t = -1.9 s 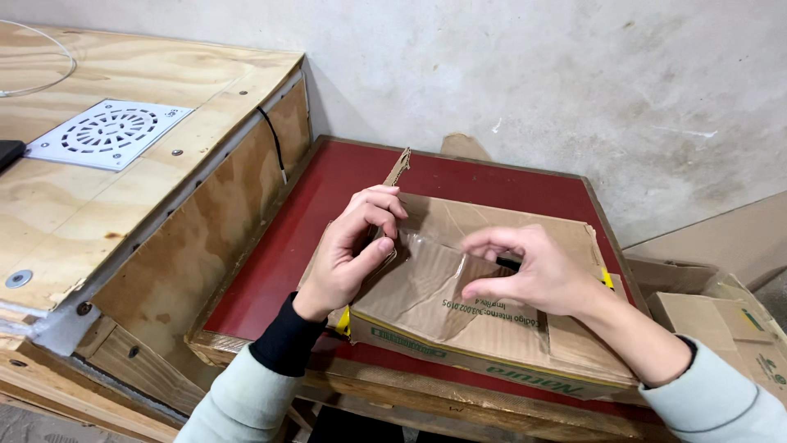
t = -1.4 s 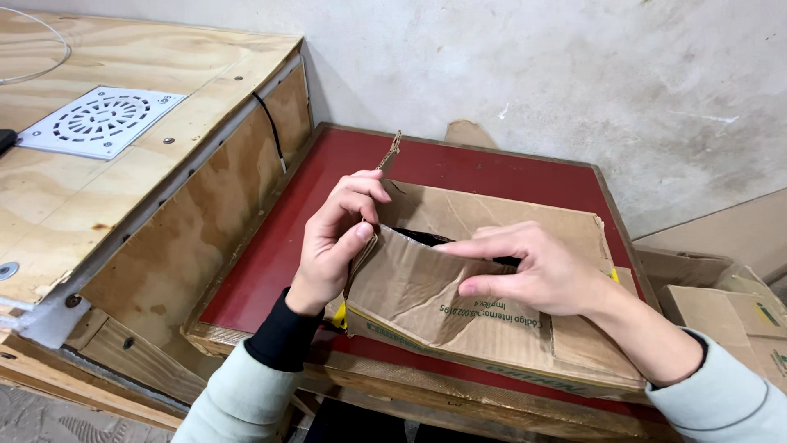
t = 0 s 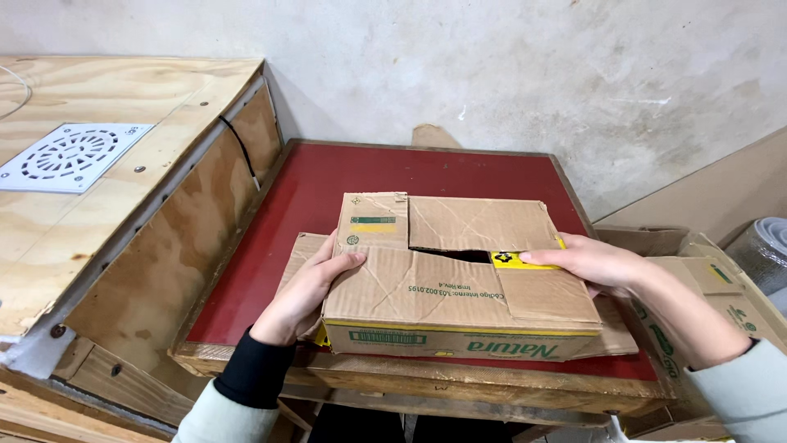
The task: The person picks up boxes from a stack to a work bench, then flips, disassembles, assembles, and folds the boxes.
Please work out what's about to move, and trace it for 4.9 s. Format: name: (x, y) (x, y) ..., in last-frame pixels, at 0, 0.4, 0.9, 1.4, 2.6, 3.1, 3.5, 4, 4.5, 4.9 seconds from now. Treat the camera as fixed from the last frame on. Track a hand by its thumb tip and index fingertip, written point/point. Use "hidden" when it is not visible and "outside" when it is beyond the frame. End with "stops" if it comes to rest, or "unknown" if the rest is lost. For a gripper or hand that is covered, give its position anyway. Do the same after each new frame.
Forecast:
Natura cardboard box: (461, 276) (458, 255) (465, 221) (463, 273) (447, 249) (441, 254) (456, 264) (451, 268) (444, 263) (440, 262)
left hand: (362, 253)/(369, 224) (356, 261)/(335, 184) (310, 288)/(299, 265) (354, 336)/(328, 285) (354, 326)/(342, 291) (359, 323)/(347, 286) (351, 316)/(363, 302) (401, 270)/(404, 259) (357, 233)/(370, 220) (355, 230)/(367, 220)
right hand: (521, 256)/(518, 260) (599, 212)/(554, 212) (606, 309)/(608, 254) (588, 348)/(632, 302) (580, 123)/(536, 152) (549, 181)/(555, 151) (513, 255)/(492, 242) (412, 284)/(416, 250) (419, 281)/(411, 251) (419, 286)/(414, 278)

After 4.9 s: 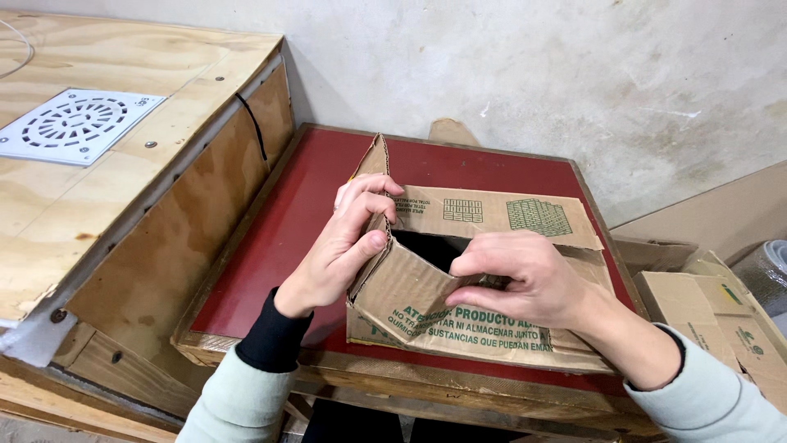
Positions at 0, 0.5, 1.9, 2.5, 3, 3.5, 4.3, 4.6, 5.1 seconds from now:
Natura cardboard box: (473, 273) (476, 274) (555, 293) outside (782, 350) (764, 341) stops
left hand: (386, 233)/(397, 222) (404, 247)/(430, 242) (467, 263)/(464, 205) (511, 228)/(519, 221) (512, 240)/(523, 236) (445, 250)/(460, 248) (303, 262)/(347, 247) (265, 262)/(304, 246) (289, 266)/(318, 247)
right hand: (449, 297)/(445, 288) (447, 289)/(429, 259) (708, 350)/(659, 336) outside outside outside (651, 307)/(595, 273) (676, 311)/(625, 279) (667, 317)/(620, 282)

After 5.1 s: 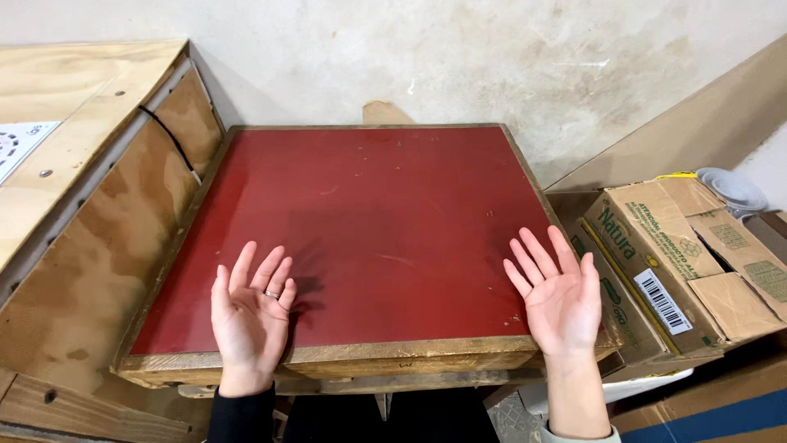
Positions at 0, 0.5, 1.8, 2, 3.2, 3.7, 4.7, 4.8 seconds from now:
Natura cardboard box: (686, 261) (686, 261) (719, 214) (710, 205) (410, 242) (407, 241) (405, 168) (393, 204)
left hand: (225, 267)/(257, 243) (476, 266)/(483, 257) (612, 174)/(599, 146) (589, 174)/(579, 139) (360, 258)/(345, 206) (363, 281)/(345, 209) (262, 268)/(232, 228) (270, 255)/(231, 215)
right hand: (583, 252)/(546, 228) (570, 307)/(561, 303) (762, 310)/outside (755, 305)/outside (480, 224)/(468, 173) (483, 164)/(472, 166) (576, 201)/(513, 207) (541, 202)/(510, 210)

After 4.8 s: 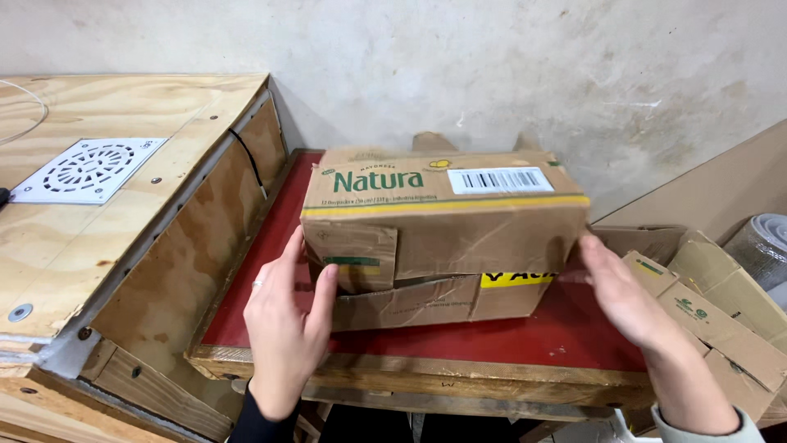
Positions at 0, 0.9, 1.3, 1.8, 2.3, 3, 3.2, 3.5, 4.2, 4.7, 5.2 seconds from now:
Natura cardboard box: (443, 234) (440, 241) (432, 244) (450, 241) (443, 245) (285, 270) stops
Cada Día cardboard box: (707, 338) (707, 338) (707, 338) (707, 338) (707, 338) (707, 338) (713, 327) (720, 330) outside (456, 252) (448, 269)
left hand: (330, 273)/(298, 234) (411, 338)/(424, 320) (392, 373)/(356, 372) (331, 369)/(340, 305) (294, 325)/(347, 292) (403, 327)/(454, 286) (502, 321)/(561, 303) (582, 337)/(622, 346) (591, 278)/(595, 195) (350, 299)/(325, 236) (390, 267)/(378, 233)
right hand: (589, 241)/(555, 247) (471, 273)/(455, 193) (545, 248)/(663, 171) (518, 259)/(553, 210) (584, 282)/(628, 234) (699, 357)/(695, 348) (718, 377)/(758, 376) (748, 397)/(741, 397) outside (570, 271)/(566, 275) (516, 242)/(502, 197)

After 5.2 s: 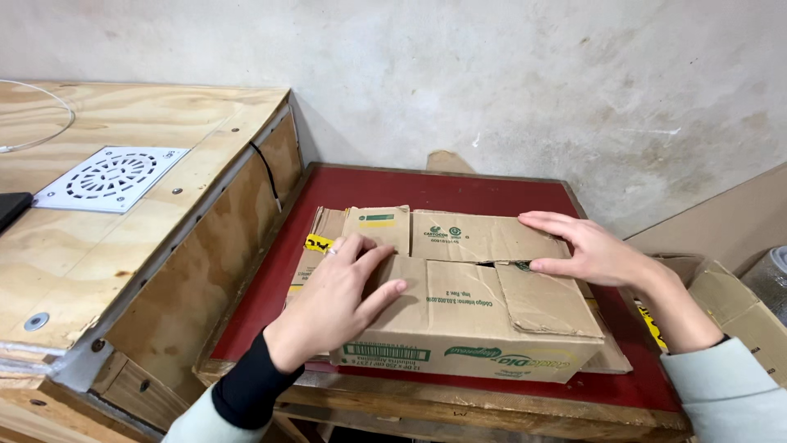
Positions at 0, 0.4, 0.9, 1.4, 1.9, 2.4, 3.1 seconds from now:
Cada Día cardboard box: (465, 289) (473, 272) (486, 258) (473, 249) (475, 255) (517, 274) (467, 285)
left hand: (406, 285)/(393, 249) (397, 319)/(361, 268) (344, 342)/(300, 287) (394, 323)/(375, 285) (431, 367)/(437, 348) (353, 361)/(338, 294) (307, 342)/(349, 311)
right hand: (532, 264)/(518, 217) (564, 172)/(550, 214) (661, 336)/(620, 296) (504, 306)/(562, 229) (473, 302)/(448, 220) (591, 287)/(525, 228) (540, 347)/(491, 317)

